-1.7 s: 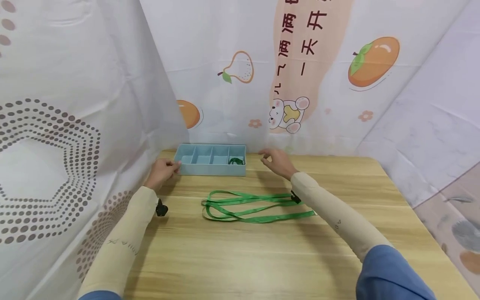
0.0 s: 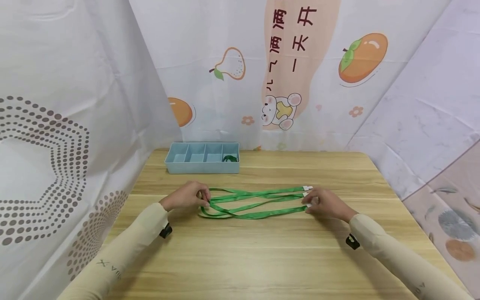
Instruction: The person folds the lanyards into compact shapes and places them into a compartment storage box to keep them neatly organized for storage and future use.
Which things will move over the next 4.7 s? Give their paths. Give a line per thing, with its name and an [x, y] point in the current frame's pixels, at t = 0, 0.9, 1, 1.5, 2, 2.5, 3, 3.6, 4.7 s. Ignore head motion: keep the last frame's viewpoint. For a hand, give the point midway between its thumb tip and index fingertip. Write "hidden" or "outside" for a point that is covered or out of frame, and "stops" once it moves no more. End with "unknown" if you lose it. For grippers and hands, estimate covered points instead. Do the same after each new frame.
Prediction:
green lanyard with white clip: [253, 216] [260, 207] [261, 207] [270, 201] [270, 186] [270, 177] [265, 163] [262, 154] [280, 145]
left hand: [207, 206] [216, 195] [220, 194] [245, 180] [265, 147] [274, 143] [268, 156] [267, 163] [269, 213]
right hand: [304, 209] [304, 178] [301, 172] [293, 145] [277, 131] [272, 117] [267, 104] [267, 100] [295, 72]

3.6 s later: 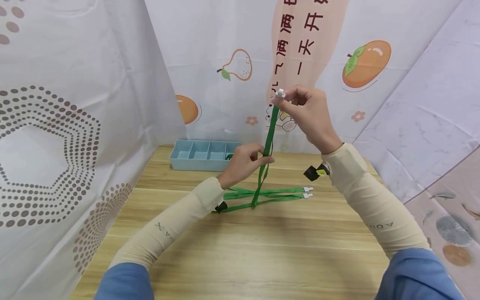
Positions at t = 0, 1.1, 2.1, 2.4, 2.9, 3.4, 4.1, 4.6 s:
green lanyard with white clip: [266, 152] [285, 144] [287, 128] [285, 127] [288, 142] [287, 145] [285, 137] [280, 135]
left hand: [271, 161] [271, 211] [234, 172] [221, 173] [236, 195] [244, 196] [244, 193] [240, 181]
right hand: [274, 100] [302, 74] [336, 70] [343, 79] [339, 86] [330, 87] [324, 79] [317, 83]

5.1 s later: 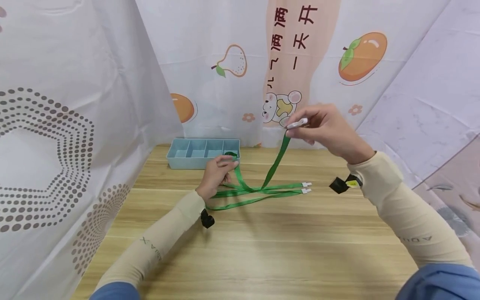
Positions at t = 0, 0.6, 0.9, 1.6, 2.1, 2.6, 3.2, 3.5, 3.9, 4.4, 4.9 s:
green lanyard with white clip: [267, 181] [254, 179] [256, 179] [262, 169] [269, 164] [270, 161] [269, 160] [270, 156] [270, 153] [274, 155] [272, 157]
left hand: [234, 160] [252, 155] [259, 157] [257, 171] [262, 195] [260, 196] [265, 189] [259, 186] [249, 177] [255, 184] [257, 181]
right hand: [288, 130] [261, 159] [260, 155] [264, 150] [273, 140] [278, 135] [278, 133] [281, 129] [287, 126] [289, 126] [282, 138]

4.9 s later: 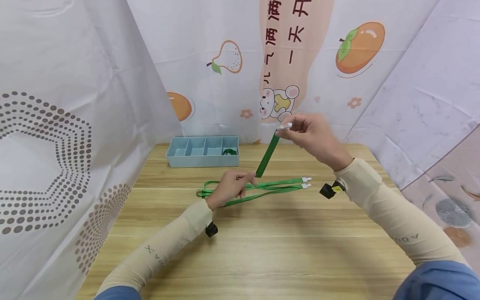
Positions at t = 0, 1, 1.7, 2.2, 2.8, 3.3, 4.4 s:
green lanyard with white clip: [269, 153] [248, 178] [254, 176] [256, 171] [261, 174] [262, 178] [259, 174]
left hand: [255, 178] [247, 155] [254, 163] [254, 164] [259, 174] [261, 180] [254, 169]
right hand: [277, 133] [247, 214] [252, 211] [259, 185] [265, 163] [265, 168] [260, 176]

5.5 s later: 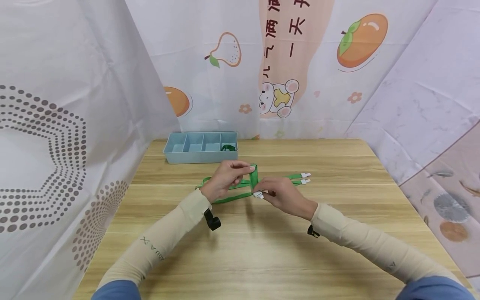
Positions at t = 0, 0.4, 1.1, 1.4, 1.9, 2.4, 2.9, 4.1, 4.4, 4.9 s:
left hand: [252, 169] [254, 170] [258, 175] [261, 180] [259, 175] [257, 174] [256, 171] [245, 166] [223, 157] [185, 149]
right hand: [255, 195] [258, 182] [262, 173] [262, 177] [259, 176] [258, 184] [256, 177] stops

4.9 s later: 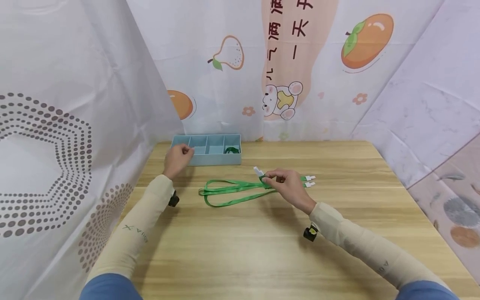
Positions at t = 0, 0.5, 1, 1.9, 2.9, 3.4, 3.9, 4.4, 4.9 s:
green lanyard with white clip: [263, 178] [264, 178] [263, 175] [247, 167] [228, 159] [223, 154] [221, 150] [217, 147] [213, 146]
left hand: [188, 151] [164, 157] [162, 160] [166, 157] stops
right hand: [261, 180] [262, 180] [262, 177] [244, 167] [225, 158] [220, 154] [218, 151] [214, 148] [210, 146]

